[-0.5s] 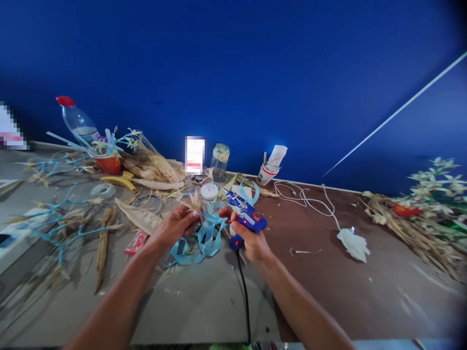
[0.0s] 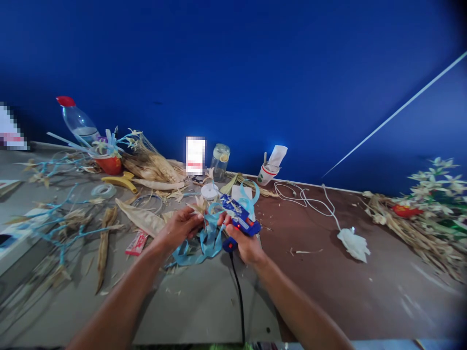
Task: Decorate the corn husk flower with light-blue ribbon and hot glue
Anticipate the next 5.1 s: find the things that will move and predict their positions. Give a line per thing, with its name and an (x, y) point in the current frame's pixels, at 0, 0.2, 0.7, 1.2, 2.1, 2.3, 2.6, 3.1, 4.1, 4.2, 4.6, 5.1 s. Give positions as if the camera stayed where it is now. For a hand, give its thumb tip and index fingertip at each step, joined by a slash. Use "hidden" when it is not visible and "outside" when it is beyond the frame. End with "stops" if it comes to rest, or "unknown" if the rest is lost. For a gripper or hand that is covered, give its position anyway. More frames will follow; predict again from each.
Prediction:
blue hot glue gun: (242, 219) (246, 221) (234, 231) (233, 232) (234, 233) (230, 234) (230, 235) (232, 236) (228, 239) (228, 239) (225, 283) (221, 299)
corn husk flower: (200, 206) (198, 205) (195, 203) (194, 203) (194, 202) (192, 200) (191, 199) (190, 198) (187, 197) (187, 197) (187, 198) (194, 200)
left hand: (206, 215)/(203, 220) (204, 212)/(201, 217) (202, 211)/(199, 215) (201, 211)/(199, 213) (201, 210)/(199, 212) (199, 208)/(197, 211) (197, 207)/(196, 209) (196, 206)/(194, 208) (193, 204)/(192, 206) (193, 204)/(192, 206) (193, 205)/(192, 209) (202, 210)/(200, 212)
right hand: (228, 226)/(226, 227) (238, 229)/(230, 230) (225, 241)/(230, 245) (222, 242)/(220, 239) (221, 245)/(229, 249) (220, 246)/(231, 250) (219, 248)/(232, 252) (220, 249)/(233, 250) (216, 249)/(229, 252) (216, 250)/(231, 253) (224, 312)/(231, 282) (214, 226)/(209, 216)

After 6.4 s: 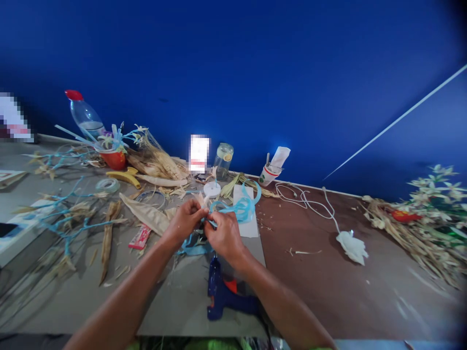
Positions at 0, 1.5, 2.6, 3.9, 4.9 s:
corn husk flower: (203, 203) (215, 191) stops
light-blue ribbon: (217, 210) (217, 220) stops
left hand: (211, 210)/(203, 211) (207, 210)/(210, 203) (202, 205)/(202, 203) (204, 206)/(203, 217) (209, 211)/(207, 213)
right hand: (207, 222)/(206, 223) (221, 213)/(219, 216) stops

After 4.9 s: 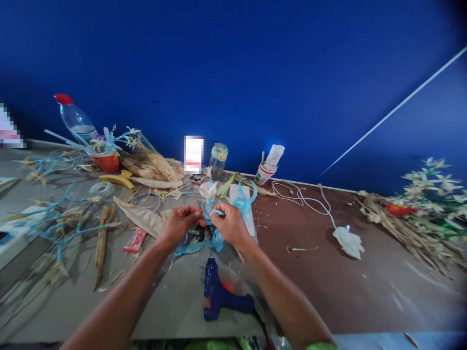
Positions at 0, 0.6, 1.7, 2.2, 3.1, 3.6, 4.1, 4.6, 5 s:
corn husk flower: (209, 192) (209, 192) (196, 202) (197, 201) (173, 191) (171, 189) (167, 189) (189, 200) (189, 204)
light-blue ribbon: (208, 222) (205, 220) (209, 234) (209, 232) (206, 223) (203, 219) (211, 204) (222, 216) (235, 209)
left hand: (203, 212)/(202, 214) (197, 205)/(194, 221) (204, 213)/(204, 216) (203, 212)/(202, 221) (186, 200)/(186, 198) (185, 203)/(185, 200) (182, 207)/(182, 203) (197, 215)/(197, 212) (196, 222)/(197, 219)
right hand: (214, 214)/(214, 217) (213, 214)/(213, 217) (204, 220)/(203, 221) (209, 213)/(210, 219) (230, 217)/(226, 221) (211, 232)/(209, 201) (226, 194)/(224, 193) (248, 236)/(227, 207) (285, 187)/(285, 177)

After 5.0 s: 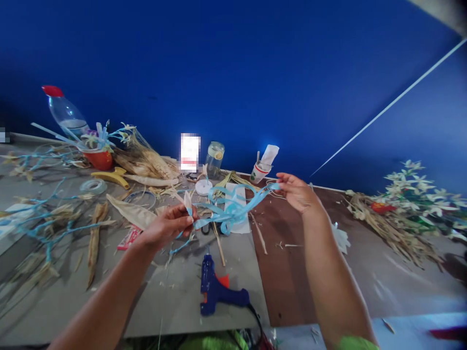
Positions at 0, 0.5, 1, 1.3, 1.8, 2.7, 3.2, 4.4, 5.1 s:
corn husk flower: (187, 201) (179, 190) (187, 195) (188, 193) (187, 193) (184, 193) (180, 193) (186, 198) (175, 196)
light-blue ribbon: (231, 207) (232, 209) (225, 204) (227, 208) (226, 204) (226, 209) (226, 205) (225, 194) (210, 214)
black-handled scissors: (207, 227) (207, 227) (207, 227) (207, 227) (207, 227) (207, 227) (207, 227) (207, 227) (219, 210)
left hand: (193, 219)/(194, 217) (188, 205)/(188, 203) (195, 208)/(194, 206) (195, 209)/(195, 207) (195, 209)/(195, 207) (194, 208)/(194, 206) (191, 206)/(191, 204) (197, 208)/(197, 207) (190, 202)/(187, 203)
right hand: (279, 186)/(279, 176) (283, 183)/(279, 183) (242, 185)/(243, 172) (237, 180)/(243, 181) (261, 162)/(262, 163) (230, 186)/(226, 162) (200, 233)/(189, 229) (229, 205)/(227, 206) (227, 208)/(226, 206)

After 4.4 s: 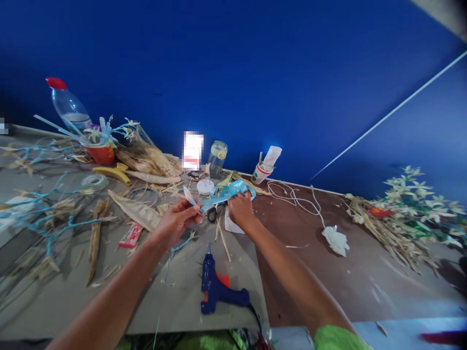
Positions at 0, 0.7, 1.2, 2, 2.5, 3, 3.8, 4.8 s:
corn husk flower: (190, 196) (178, 194) (180, 193) (168, 187) (173, 183) (163, 181) (178, 195) (179, 193)
light-blue ribbon: (228, 193) (213, 213) (221, 214) (230, 200) (227, 210) (217, 214) (211, 227) (214, 226)
black-handled scissors: (213, 213) (222, 210) (223, 217) (313, 165) (265, 172) (276, 176) (218, 195) (217, 192)
left hand: (200, 207)/(200, 206) (193, 200)/(190, 201) (195, 201)/(193, 201) (181, 194)/(179, 193) (185, 203)/(186, 200) (178, 193)/(176, 193) (195, 204)/(195, 201) (194, 204)/(193, 202)
right hand: (231, 205)/(229, 206) (230, 207)/(229, 206) (221, 212)/(217, 207) (291, 172)/(292, 169) (257, 178)/(255, 174) (263, 179)/(260, 179) (218, 205)/(211, 203) (215, 202)/(211, 199)

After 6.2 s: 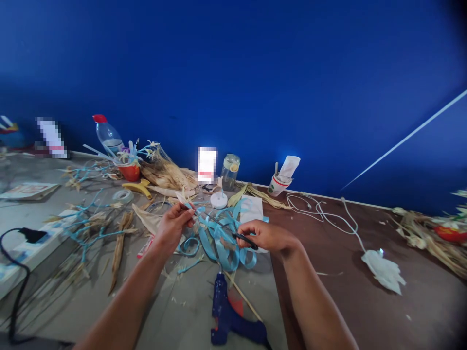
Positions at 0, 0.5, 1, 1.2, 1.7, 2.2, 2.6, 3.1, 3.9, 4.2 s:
black-handled scissors: (232, 232) (226, 230) (219, 234) (222, 232) (222, 232) (218, 231) (214, 233) (215, 230) (210, 229) (210, 231)
right hand: (238, 241)/(240, 249) (230, 251)/(229, 243) (229, 250)/(216, 234) (229, 247)/(218, 233) (230, 245)/(220, 233) (225, 244)/(216, 234) (224, 246)/(212, 238) (226, 246)/(211, 236) (217, 245)/(209, 236) (213, 245)/(208, 238)

